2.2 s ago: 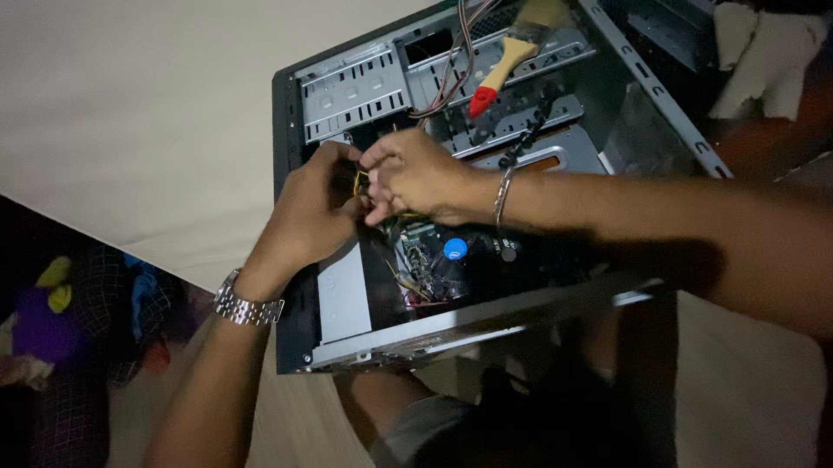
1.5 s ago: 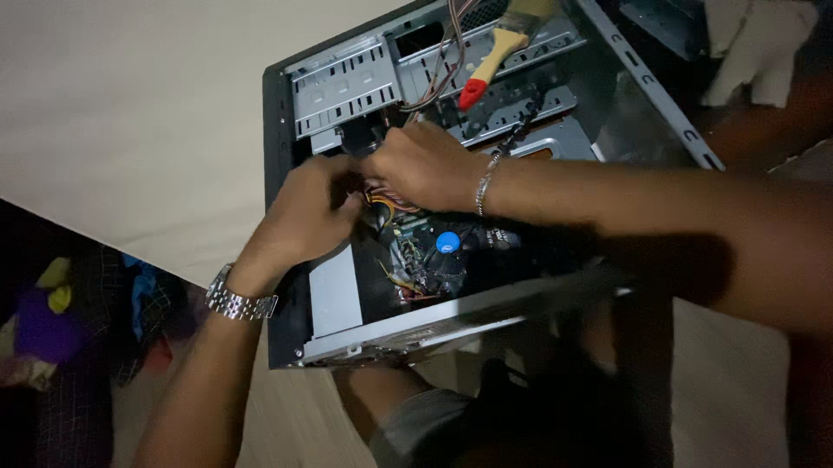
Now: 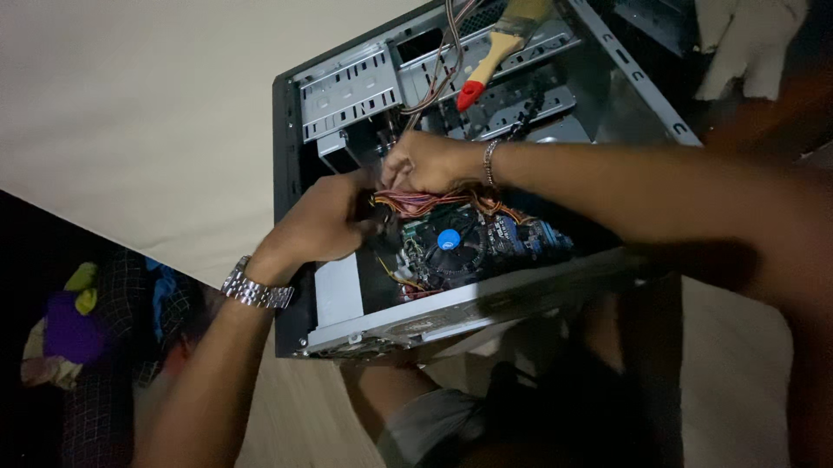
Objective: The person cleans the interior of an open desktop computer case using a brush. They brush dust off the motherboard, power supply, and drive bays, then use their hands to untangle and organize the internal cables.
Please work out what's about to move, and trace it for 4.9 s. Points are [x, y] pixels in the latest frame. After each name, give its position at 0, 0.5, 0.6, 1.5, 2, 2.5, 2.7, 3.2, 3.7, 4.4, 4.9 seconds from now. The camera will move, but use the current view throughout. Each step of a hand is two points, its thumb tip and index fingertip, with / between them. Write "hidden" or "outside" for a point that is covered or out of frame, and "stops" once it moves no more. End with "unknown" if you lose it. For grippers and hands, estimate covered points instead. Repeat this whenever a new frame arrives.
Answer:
bundle of red, orange and yellow power cables: [410, 202] [412, 198] [412, 199] [393, 196] [386, 192] [380, 198] [379, 203] [407, 185] [413, 192] [422, 197] [431, 206]
left hand: [381, 223]/[386, 196] [382, 207]/[383, 200] [381, 209]/[381, 195] [372, 202]/[378, 189] [368, 198]/[377, 184] [357, 203]/[368, 201] [368, 204]/[377, 206] [345, 210]/[388, 204] [399, 217]/[392, 180] [400, 211]/[407, 197] [398, 216]/[403, 190]
right hand: [395, 193]/[381, 189] [392, 186]/[367, 174] [396, 182]/[368, 180] [386, 202]/[378, 177] [391, 196]/[382, 177] [390, 213]/[402, 202] [386, 217]/[391, 207] [339, 157]/[336, 146] [399, 144]/[420, 152] [428, 168]/[419, 168] [420, 197]/[430, 192]

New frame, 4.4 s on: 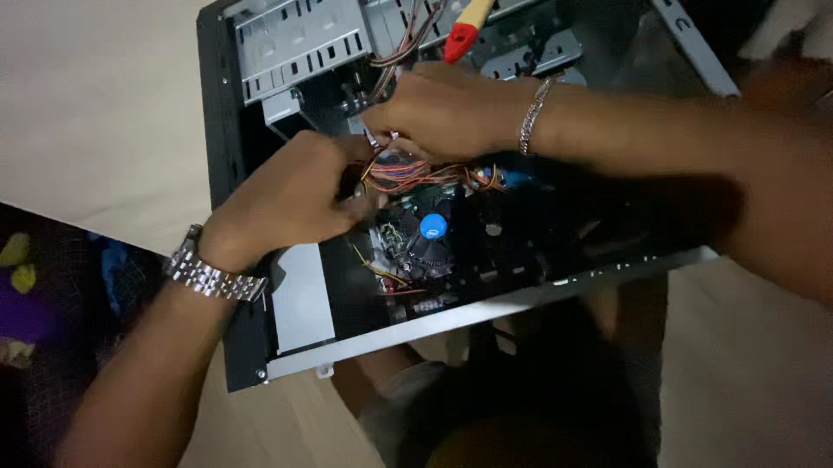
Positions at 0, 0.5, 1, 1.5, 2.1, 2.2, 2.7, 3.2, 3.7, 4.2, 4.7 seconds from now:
bundle of red, orange and yellow power cables: [401, 173] [411, 183] [396, 162] [392, 156] [376, 167] [374, 165] [392, 160] [406, 161] [419, 171] [398, 161] [371, 161]
left hand: [375, 196]/[383, 176] [372, 200]/[378, 166] [378, 166]/[363, 176] [377, 154]/[358, 183] [365, 170]/[383, 155] [360, 170]/[380, 167] [380, 178]/[374, 180] [385, 185]/[361, 188] [386, 191]/[366, 192] [392, 172]/[406, 165] [387, 170]/[387, 178]
right hand: [406, 135]/[396, 134] [398, 171]/[409, 163] [372, 133]/[392, 142] [393, 236]/[413, 225] [393, 157]/[407, 158] [380, 146]/[388, 150] [397, 119]/[408, 121] [414, 136]/[420, 136] [396, 162]/[419, 161] [394, 130]/[413, 123] [382, 172]/[420, 172]

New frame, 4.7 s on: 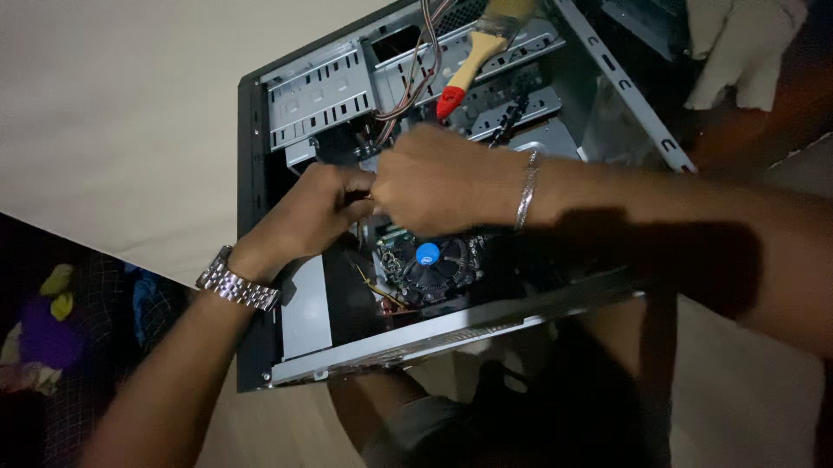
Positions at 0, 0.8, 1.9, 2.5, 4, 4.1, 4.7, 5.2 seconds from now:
bundle of red, orange and yellow power cables: [370, 199] [398, 197] [413, 186] [397, 189] [407, 195] stops
paintbrush with red-tipped wooden handle: [484, 47] [484, 47] [484, 47] [484, 47] [484, 47] [491, 38] [462, 46] [465, 47]
left hand: [383, 206]/[384, 214] [392, 201]/[388, 209] [385, 202]/[392, 190] [384, 201]/[392, 207] [379, 214]/[410, 183] stops
right hand: [378, 208]/[412, 208] [380, 191]/[406, 194] [397, 175]/[430, 182] [390, 142]/[401, 131] [477, 96]/[442, 83] [473, 100]/[456, 90] [411, 159]/[422, 140] [417, 184]/[426, 182]

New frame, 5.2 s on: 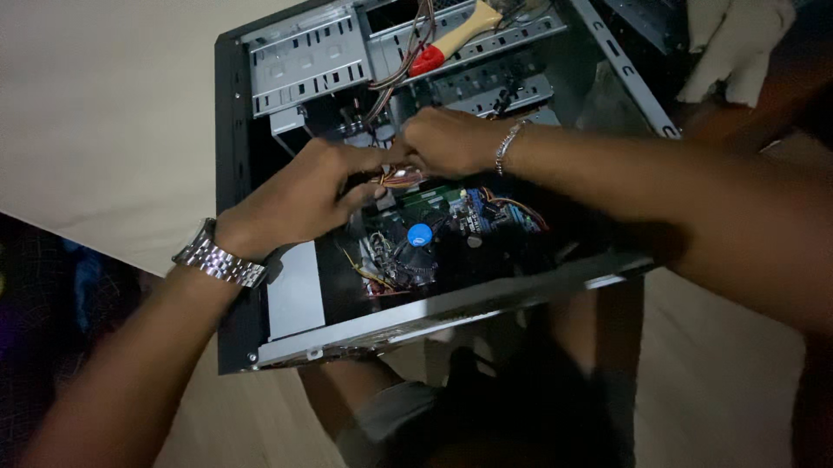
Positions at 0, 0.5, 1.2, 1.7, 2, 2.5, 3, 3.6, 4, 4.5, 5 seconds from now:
bundle of red, orange and yellow power cables: [401, 177] [406, 167] [387, 184] [385, 185] [370, 188] [377, 174] [383, 166] [386, 171] [374, 176] [378, 177] [401, 167]
left hand: [392, 184]/[415, 158] [380, 184]/[400, 166] [383, 169]/[396, 172] [387, 183]/[400, 174] [407, 212]/[389, 168] [369, 181]/[397, 144] [362, 167]/[358, 99] [359, 158]/[384, 138] [347, 170]/[373, 143] [354, 172]/[376, 175] [424, 190]/[415, 154]
right hand: [409, 165]/[419, 163] [445, 150]/[463, 144] [395, 196]/[409, 212] [360, 178]/[374, 187] [344, 164]/[366, 176] [389, 190]/[364, 144] [385, 147]/[390, 145] [384, 139]/[401, 149] [395, 175]/[401, 173] [396, 199]/[408, 192] [413, 188]/[431, 181]

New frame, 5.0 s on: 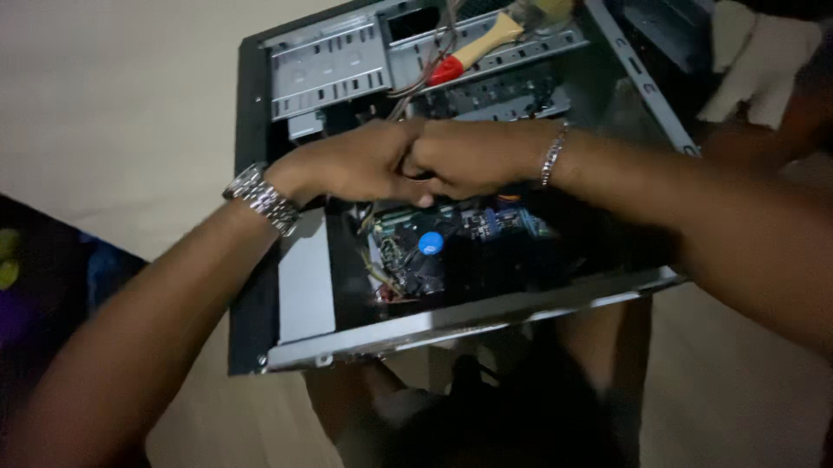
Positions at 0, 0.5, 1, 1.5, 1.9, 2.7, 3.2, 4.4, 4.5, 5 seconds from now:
bundle of red, orange and yellow power cables: [416, 177] [406, 170] [420, 180] [421, 180] [431, 181] [433, 181] [432, 180] [413, 161] [409, 165] [413, 171]
left hand: [439, 201]/[431, 164] [414, 185]/[427, 161] [421, 164]/[385, 203] [425, 163]/[380, 204] [415, 173]/[384, 196] [428, 208]/[401, 207] [411, 192]/[401, 195] [413, 169]/[407, 182] [408, 183]/[402, 189] [371, 190]/[370, 193]
right hand: [427, 198]/[445, 191] [421, 180]/[424, 172] [441, 168]/[473, 178] [444, 175]/[466, 182] [462, 161]/[461, 164] [433, 162]/[432, 171] [433, 167]/[435, 174] [441, 190]/[447, 196] [424, 203]/[440, 203] [423, 170]/[457, 176]

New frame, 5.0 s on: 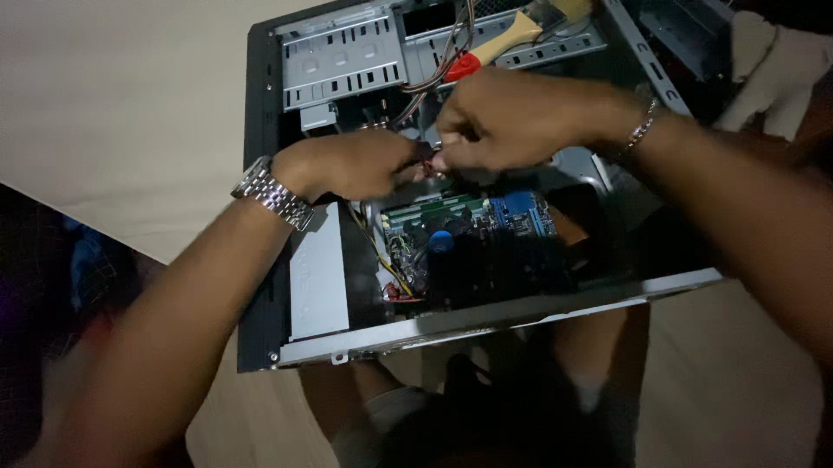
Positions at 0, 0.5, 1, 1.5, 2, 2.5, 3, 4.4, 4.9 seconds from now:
bundle of red, orange and yellow power cables: [428, 164] [432, 162] [443, 169] [436, 172] [421, 165] [421, 169] [433, 166] [421, 167] [395, 172]
left hand: [383, 182]/[382, 184] [378, 184]/[378, 193] [403, 170]/[415, 154] [424, 179]/[418, 175] [415, 164]/[406, 177] [423, 173]/[418, 181] [417, 176]/[421, 185] [423, 140]/[385, 159] [398, 133]/[397, 156]
right hand: [440, 162]/[475, 170] [427, 118]/[435, 117] [435, 156]/[460, 157] [425, 160]/[448, 162] [441, 199]/[451, 202] [433, 202]/[449, 203] [498, 167]/[507, 165] [397, 107]/[412, 99] [407, 162]/[421, 157]

